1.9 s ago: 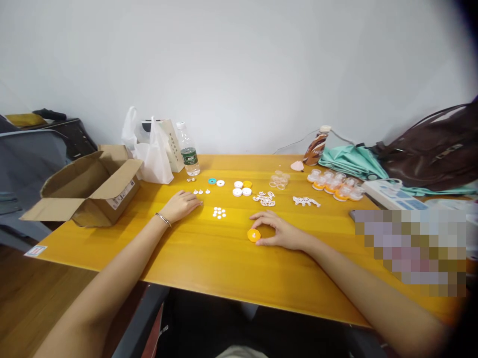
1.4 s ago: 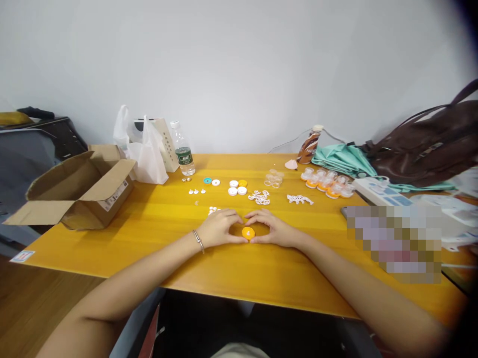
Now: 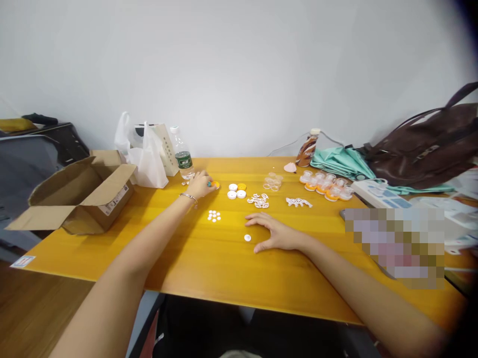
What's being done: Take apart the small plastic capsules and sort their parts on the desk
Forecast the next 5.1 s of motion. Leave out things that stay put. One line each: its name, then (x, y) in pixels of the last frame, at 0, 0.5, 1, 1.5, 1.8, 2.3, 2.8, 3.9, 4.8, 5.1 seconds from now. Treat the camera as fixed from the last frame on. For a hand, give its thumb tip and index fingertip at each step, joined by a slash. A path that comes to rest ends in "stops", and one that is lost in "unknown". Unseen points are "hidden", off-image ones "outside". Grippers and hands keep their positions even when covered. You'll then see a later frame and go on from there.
small white plastic tip: (247, 238) (247, 238) (247, 238) (247, 237) (248, 237) (249, 239) (188, 188) (203, 195) stops
orange capsule disc: (331, 198) (331, 198) (331, 198) (331, 198) (331, 198) (330, 197) (278, 206) (256, 235) (250, 236) (250, 238)
clear plastic capsule dome: hidden hidden hidden hidden hidden hidden (285, 198) (257, 231) (252, 229) (251, 231)
left hand: (216, 185)/(213, 183) (227, 192)/(225, 187) (248, 243)/(252, 228) (249, 239)/(250, 237) (250, 239)/(253, 235) (249, 238)/(251, 239) (190, 188)/(190, 189) (254, 240)/(262, 224) (255, 240)/(255, 215) (253, 243)/(259, 220)

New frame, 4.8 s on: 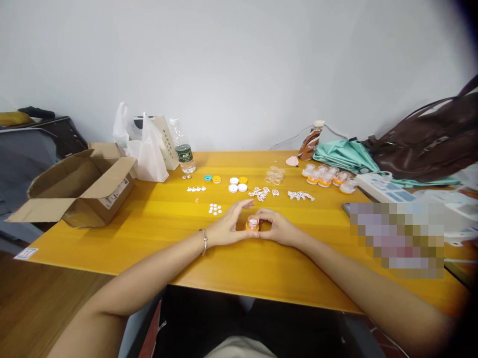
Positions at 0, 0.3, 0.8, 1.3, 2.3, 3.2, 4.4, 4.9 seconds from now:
clear plastic capsule dome: (253, 222) (252, 224) (251, 229) (251, 226) (250, 226) (248, 221) (294, 167) (288, 174)
left hand: (256, 232)/(256, 208) (255, 236)/(261, 212) (252, 236)/(264, 222) (253, 238)/(262, 220) (251, 245)/(246, 226) (250, 236)/(245, 226) stops
right hand: (252, 234)/(251, 227) (250, 237)/(249, 228) (249, 241)/(251, 230) (249, 241)/(251, 230) (249, 243)/(247, 229) (244, 224)/(245, 216) (282, 176)/(287, 170) (287, 178)/(292, 174)

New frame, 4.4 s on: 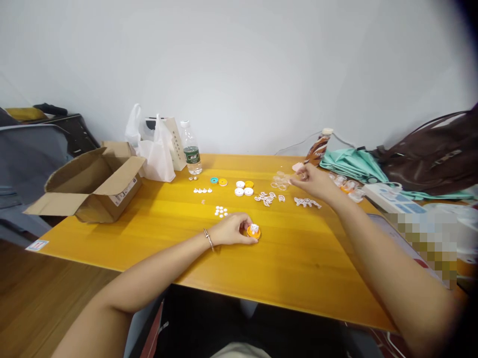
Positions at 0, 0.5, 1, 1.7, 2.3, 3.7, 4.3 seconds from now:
orange capsule disc: (254, 234) (254, 234) (254, 234) (255, 236) (256, 246) stops
clear plastic capsule dome: (302, 174) (295, 181) stops
white plastic capsule core: (255, 229) (254, 230) (254, 229) (255, 232) (255, 241) (252, 217) (249, 210)
left hand: (256, 243)/(251, 231) (256, 243)/(251, 231) (258, 243)/(252, 231) (256, 251)/(253, 229) (257, 247)/(251, 243) (254, 220)/(249, 221) (255, 217)/(253, 211)
right hand: (289, 182)/(294, 177) (293, 185)/(298, 181) (268, 216)/(266, 206) (255, 244)/(253, 234) (254, 256)/(251, 240) (261, 232)/(253, 221) (254, 219)/(247, 216)

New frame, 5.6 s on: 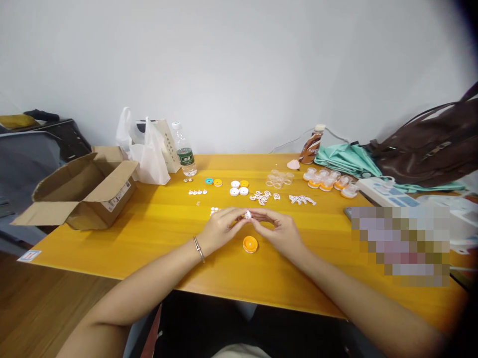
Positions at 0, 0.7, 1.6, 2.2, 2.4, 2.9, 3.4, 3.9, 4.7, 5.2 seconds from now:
small white plastic clip: hidden hidden (255, 219) (254, 219) (270, 206) (272, 199) stops
right hand: (253, 221)/(247, 212) (254, 222)/(252, 222) (256, 217)/(256, 216) (255, 217)/(259, 218) (268, 203)/(272, 203) (271, 199)/(274, 199) (257, 217)/(249, 218) (254, 224)/(251, 223) (249, 222)/(256, 219) (254, 221)/(253, 216)

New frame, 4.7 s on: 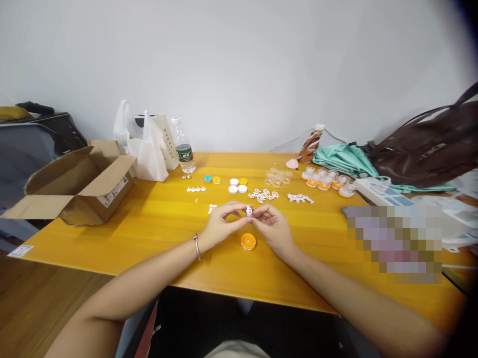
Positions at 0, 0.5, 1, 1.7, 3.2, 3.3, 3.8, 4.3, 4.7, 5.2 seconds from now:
white plastic capsule core: (249, 211) (249, 213) (249, 214) (249, 213) (251, 213) (248, 212) (248, 212) (244, 209) (242, 206) (239, 203)
small white plastic clip: hidden hidden hidden hidden hidden hidden (250, 212) (257, 209) (270, 196) (267, 199)
left hand: (250, 218)/(252, 210) (246, 218)/(254, 208) (246, 211)/(248, 210) (247, 211)/(244, 210) (246, 213)/(246, 218) (245, 212)/(244, 218) (242, 211)/(241, 217) (240, 208)/(239, 214) stops
right hand: (247, 217)/(255, 215) (252, 217)/(251, 212) (250, 220)/(252, 214) (250, 219)/(247, 210) (256, 209)/(253, 208) (253, 211)/(253, 209) (249, 212)/(252, 213) (257, 208)/(261, 209) (271, 193)/(273, 195) (267, 197)/(271, 198)

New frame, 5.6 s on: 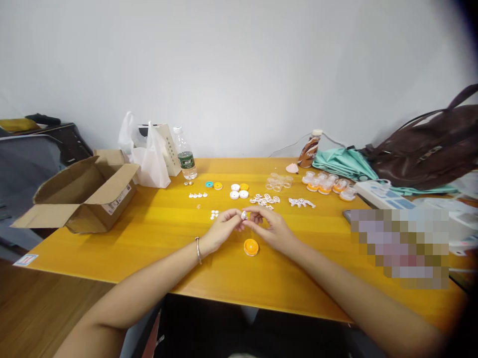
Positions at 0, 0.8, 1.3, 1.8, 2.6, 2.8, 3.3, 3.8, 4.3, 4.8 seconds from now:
orange capsule disc: (251, 247) (251, 247) (251, 247) (250, 246) (234, 187) stops
white plastic capsule core: (243, 215) (318, 201) (314, 203) stops
left hand: (245, 216)/(244, 224) (250, 221)/(249, 230) (249, 222)/(249, 229) (251, 257)/(250, 243) (235, 192)/(233, 183) (234, 187)/(232, 177) (237, 189)/(235, 185) (252, 251)/(250, 239) (254, 243)/(249, 241) (251, 244)/(248, 242)
right hand: (247, 222)/(244, 213) (319, 202)/(321, 204) (310, 193)/(311, 196) (252, 264)/(253, 240) (252, 251)/(252, 240) (252, 252)/(252, 239) (254, 253)/(252, 239) (255, 249)/(253, 240) stops

